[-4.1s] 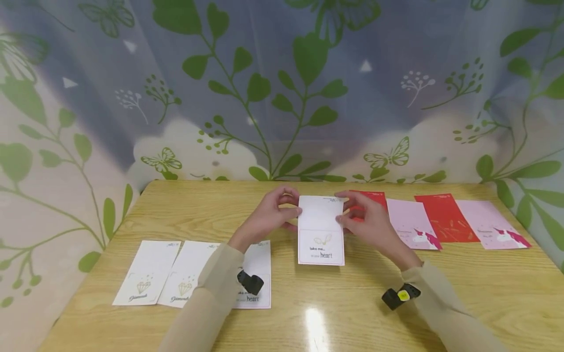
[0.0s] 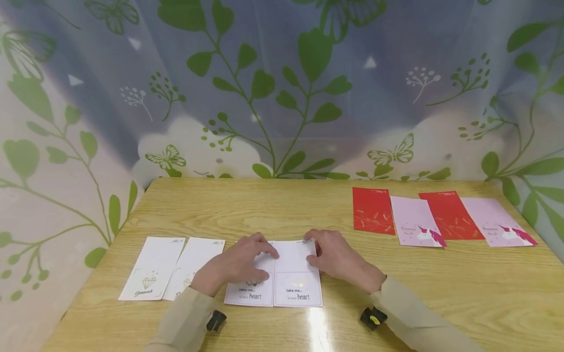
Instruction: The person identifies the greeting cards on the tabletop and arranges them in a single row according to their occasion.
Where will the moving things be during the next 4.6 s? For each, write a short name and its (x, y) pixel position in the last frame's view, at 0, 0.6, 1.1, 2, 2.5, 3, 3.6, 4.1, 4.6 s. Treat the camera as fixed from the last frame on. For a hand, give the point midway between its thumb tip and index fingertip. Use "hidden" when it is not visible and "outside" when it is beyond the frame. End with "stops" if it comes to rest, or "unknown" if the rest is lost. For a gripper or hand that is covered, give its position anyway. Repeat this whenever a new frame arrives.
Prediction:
red card with gold pattern: (374, 211) (374, 211) (374, 211) (374, 211) (374, 211) (374, 211) (373, 211) (362, 213) (358, 217)
left hand: (273, 262) (273, 262) (271, 262) (284, 244) (305, 217) (330, 207) (349, 203) (339, 197) (341, 195)
right hand: (305, 246) (307, 251) (306, 251) (314, 246) (343, 226) (370, 211) (374, 199) (364, 203) (361, 206)

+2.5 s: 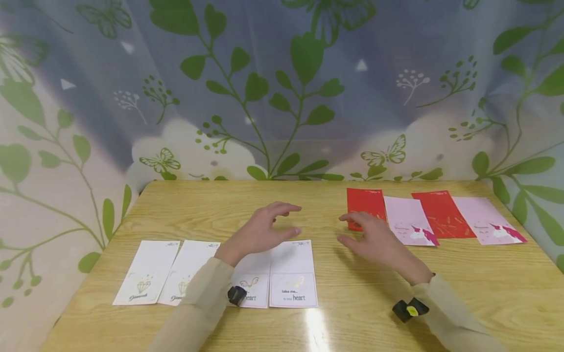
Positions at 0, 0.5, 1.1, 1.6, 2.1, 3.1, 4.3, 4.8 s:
red card with gold pattern: (367, 208) (367, 208) (366, 211) (356, 214) (352, 217) (361, 243) (350, 269) (349, 270)
left hand: (300, 218) (324, 208) (343, 204) (333, 198) (336, 196) (344, 212) (331, 239) (333, 241)
right hand: (337, 226) (364, 212) (368, 199) (358, 204) (355, 207) (367, 222) (351, 245) (350, 252)

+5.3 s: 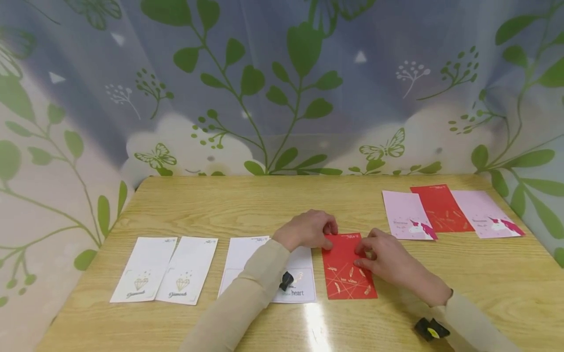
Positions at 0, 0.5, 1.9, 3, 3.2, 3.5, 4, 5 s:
red card with gold pattern: (441, 208) (441, 208) (441, 208) (436, 215) (435, 216) (434, 219) (429, 218) (418, 246)
pink unicorn card: (408, 215) (408, 215) (389, 204) stops
left hand: (330, 237) (332, 237) (361, 208) (389, 191) (396, 192) (402, 197) (402, 192) (390, 214)
right hand: (352, 256) (362, 251) (430, 196) (426, 200) (425, 201) (426, 202) (427, 200) (412, 221)

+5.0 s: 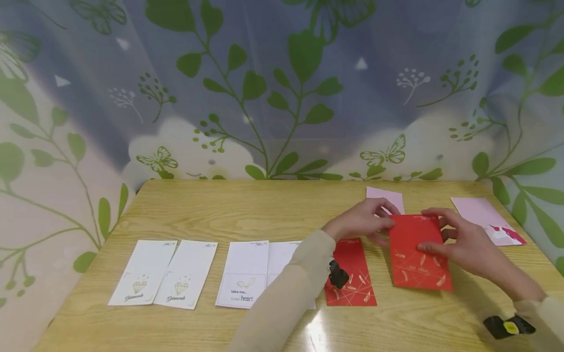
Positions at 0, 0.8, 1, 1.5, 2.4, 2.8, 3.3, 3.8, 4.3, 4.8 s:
red card with gold pattern: (419, 252) (402, 270) (400, 270) (396, 271) (391, 276) stops
left hand: (391, 219) (370, 235) (363, 234) (351, 261) (353, 263) (353, 264) (356, 246) (354, 208) (359, 202) (364, 201)
right hand: (413, 227) (394, 243) (391, 245) (386, 248) (382, 253) (380, 255) (389, 248) (398, 218) (388, 203) (390, 203)

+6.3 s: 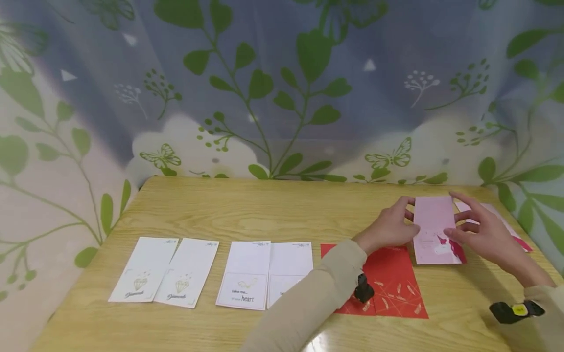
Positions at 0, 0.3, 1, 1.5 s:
pink unicorn card: (437, 230) (454, 252) (454, 276) (454, 279)
left hand: (412, 212) (427, 222) (418, 244) (418, 247)
right hand: (437, 209) (451, 227) (451, 255) (448, 264)

